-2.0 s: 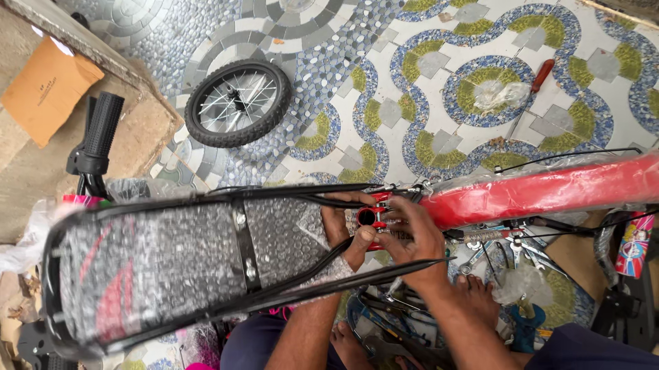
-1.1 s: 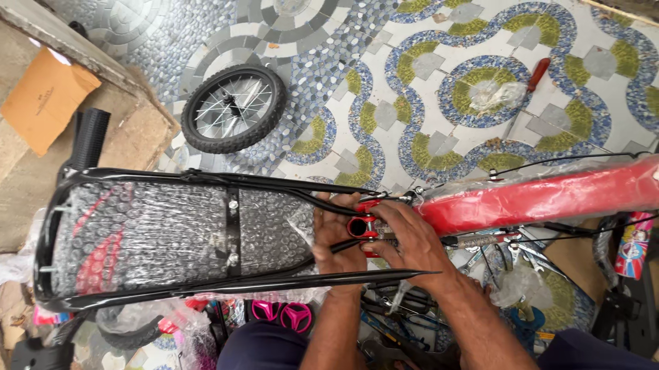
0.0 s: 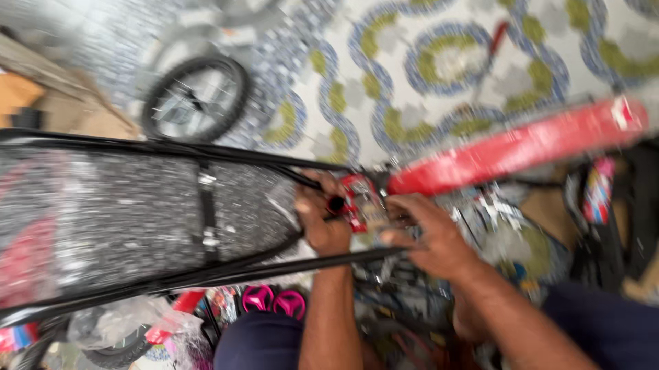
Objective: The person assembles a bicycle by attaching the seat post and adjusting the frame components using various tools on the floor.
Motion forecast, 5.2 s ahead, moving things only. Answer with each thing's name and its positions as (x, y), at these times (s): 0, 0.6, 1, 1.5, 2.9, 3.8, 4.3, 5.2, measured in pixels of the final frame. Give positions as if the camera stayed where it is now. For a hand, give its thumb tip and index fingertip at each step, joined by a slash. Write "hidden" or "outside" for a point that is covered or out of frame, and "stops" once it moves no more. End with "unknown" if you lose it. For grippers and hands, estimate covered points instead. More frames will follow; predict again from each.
black bubble-wrapped carrier rack: (154, 216) (157, 228) (141, 233) (145, 239) (152, 240) stops
right hand: (386, 236)/(390, 200) (414, 265)/(413, 262) (411, 261)/(413, 257) (437, 213)/(430, 203) (356, 181)/(356, 178) (356, 180)/(364, 170) (353, 177)/(362, 170) (347, 181)/(349, 171)

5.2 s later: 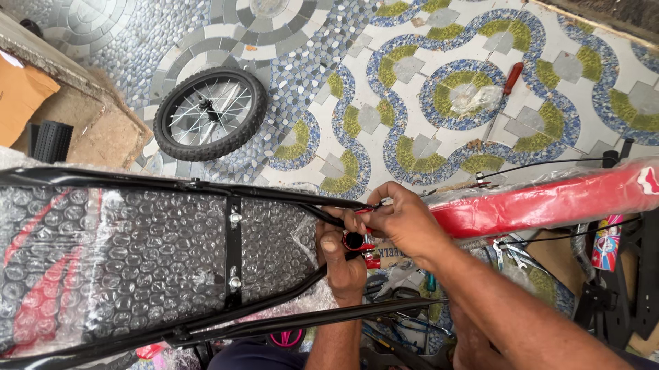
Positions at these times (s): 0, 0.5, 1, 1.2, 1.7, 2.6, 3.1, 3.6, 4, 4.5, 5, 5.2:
black bubble-wrapped carrier rack: (165, 259) (162, 257) (163, 258) (164, 262) (163, 259) (169, 209) (189, 208) (207, 187) (179, 167) (158, 172) (145, 177) (140, 162)
red bicycle frame with fenders: (448, 220) (448, 220) (448, 220) (448, 220) (448, 220) (407, 267) (388, 252) (374, 263) (355, 291) (346, 296) (299, 321) (299, 320)
left hand: (322, 243)/(342, 212) (323, 239)/(342, 210) (321, 239)/(341, 212) (321, 242)/(339, 213) (321, 238)/(337, 209) (339, 224)/(325, 201) (262, 262)/(269, 260) (264, 230)/(255, 219) (242, 227)/(253, 210) (348, 244)/(352, 243) (304, 253)/(308, 245) (315, 251)/(320, 240)
right hand: (365, 216)/(366, 206) (364, 212)/(372, 198) (365, 214)/(376, 202) (361, 216)/(364, 201) (360, 212)/(365, 203) (488, 242)/(468, 176) (478, 222)/(458, 175) (481, 242)/(478, 205) (447, 293)/(454, 248) (431, 290)/(443, 253) (376, 320)/(388, 281) (374, 324)/(397, 284)

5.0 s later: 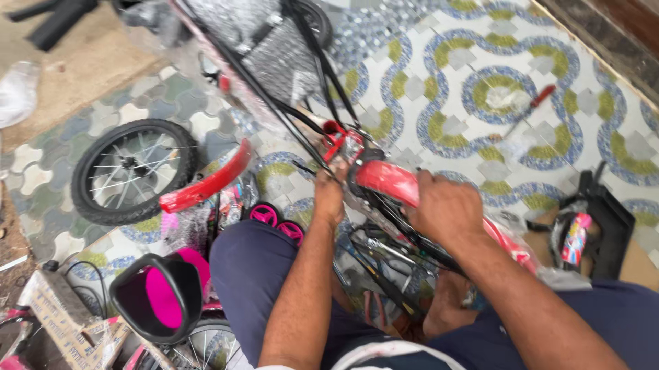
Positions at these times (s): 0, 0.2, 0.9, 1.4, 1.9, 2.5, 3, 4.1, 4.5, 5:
black bubble-wrapped carrier rack: (257, 36) (258, 21) (268, 15) (264, 18) (264, 25) (301, 93) (273, 59) (264, 29) (270, 25) (283, 38)
red bicycle frame with fenders: (369, 175) (371, 174) (378, 173) (375, 173) (375, 174) (382, 173) (383, 174) (378, 173) (376, 173) (382, 181)
teal-handled screwdriver: hidden hidden hidden hidden hidden hidden hidden hidden (429, 303) (450, 186)
left hand: (343, 163)/(344, 162) (352, 165)/(355, 162) (359, 167)/(362, 160) (359, 167)/(361, 159) (359, 167)/(363, 161) (362, 165)/(363, 159) (360, 168)/(356, 157) (355, 162)/(354, 157) (355, 164)/(358, 159) (373, 172)/(362, 162)
right hand: (404, 212)/(425, 185) (405, 212)/(434, 187) (396, 149)/(402, 144) (393, 156)/(397, 149) (388, 152)/(397, 151) (384, 308)/(380, 295) (410, 283)/(414, 265) (409, 289)/(408, 287) (483, 322)/(465, 310) (510, 219)/(480, 184)

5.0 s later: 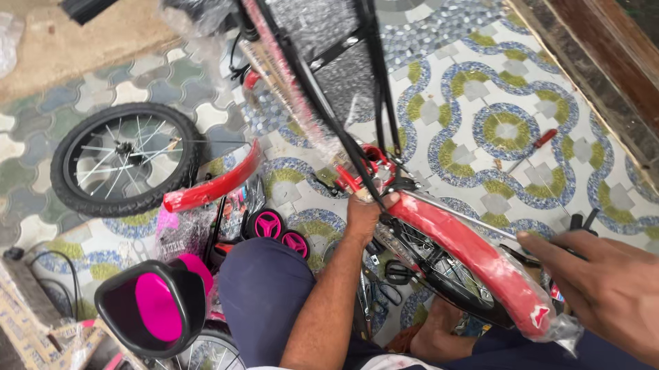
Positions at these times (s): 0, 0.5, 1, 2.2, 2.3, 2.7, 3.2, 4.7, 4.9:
black bubble-wrapped carrier rack: (324, 36) (330, 39) (327, 36) (334, 41) (336, 40) (335, 39) (337, 44) (354, 108) (342, 115)
teal-handled screwdriver: (499, 232) (489, 227) (485, 222) (489, 233) (484, 224) (492, 227) (495, 228) (400, 302) (381, 301)
left hand: (394, 194)/(381, 182) (397, 199)/(390, 183) (398, 197)/(385, 180) (400, 197)/(393, 185) (400, 198)/(394, 188) (400, 196)/(390, 195) (399, 198)/(390, 189) (401, 201)/(388, 183) (399, 202)/(379, 183)
right hand: (551, 273)/(524, 232) (524, 254)/(500, 217) (531, 262)/(499, 220) (510, 259)/(500, 226) (515, 271)/(494, 223) (530, 275)/(495, 226) (541, 279)/(496, 225) (417, 332)/(405, 306) (406, 326)/(395, 298)

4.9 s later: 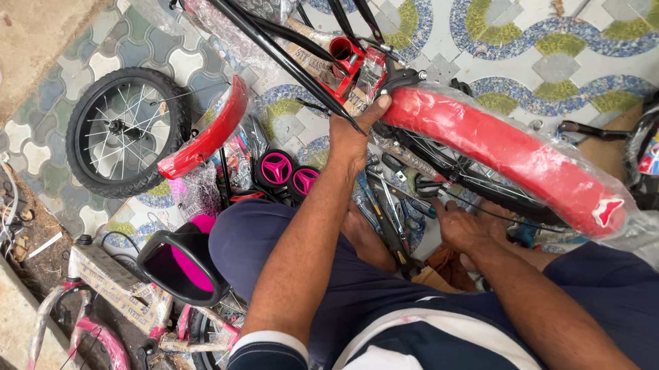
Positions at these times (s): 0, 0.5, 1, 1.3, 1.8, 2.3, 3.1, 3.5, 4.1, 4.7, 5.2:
black bubble-wrapped carrier rack: (263, 15) outside outside outside outside outside (251, 36) outside stops
red bicycle frame with fenders: (399, 107) (407, 108) (412, 102) (408, 91) (387, 107) (383, 111) (369, 119) (362, 109) stops
small blue wrench: hidden hidden (537, 160) (537, 160) hidden hidden (556, 160) hidden hidden (540, 175) (532, 177)
left hand: (386, 102)/(365, 81) (384, 107)/(365, 83) (373, 110)/(355, 86) (362, 106)/(346, 87) (340, 114)/(340, 114) (314, 112)/(318, 109) (281, 127)/(298, 116) (292, 148)/(296, 140) (354, 183)/(342, 165) (355, 220)/(351, 208) (361, 214)/(355, 202)
right hand: (448, 226)/(434, 199) (430, 282)/(416, 254) (578, 150)/(568, 140) (552, 183)/(553, 180) (553, 170)/(556, 166) unknown

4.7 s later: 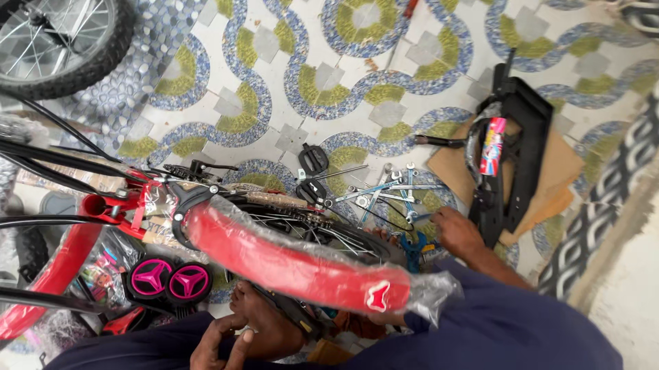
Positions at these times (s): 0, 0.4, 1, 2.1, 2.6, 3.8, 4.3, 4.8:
red bicycle frame with fenders: (201, 224) (201, 224) (201, 224) (215, 207) (213, 206) (204, 211) (201, 213) (197, 213)
small blue wrench: (422, 218) (419, 220) (269, 309) (214, 215) (213, 214) (195, 227) (202, 222) (205, 220)
left hand: (249, 329)/(241, 318) (249, 323)/(242, 312) (247, 346)/(262, 303) (225, 211)/(227, 203) (225, 209)/(228, 205) (198, 219)/(194, 217) (208, 218)/(206, 213) (177, 213)/(176, 203)
right hand: (442, 227)/(433, 220) (435, 230)/(434, 219) (301, 330)/(289, 292) (199, 211)/(213, 176) (197, 211)/(213, 177) (186, 214)/(204, 183) stops

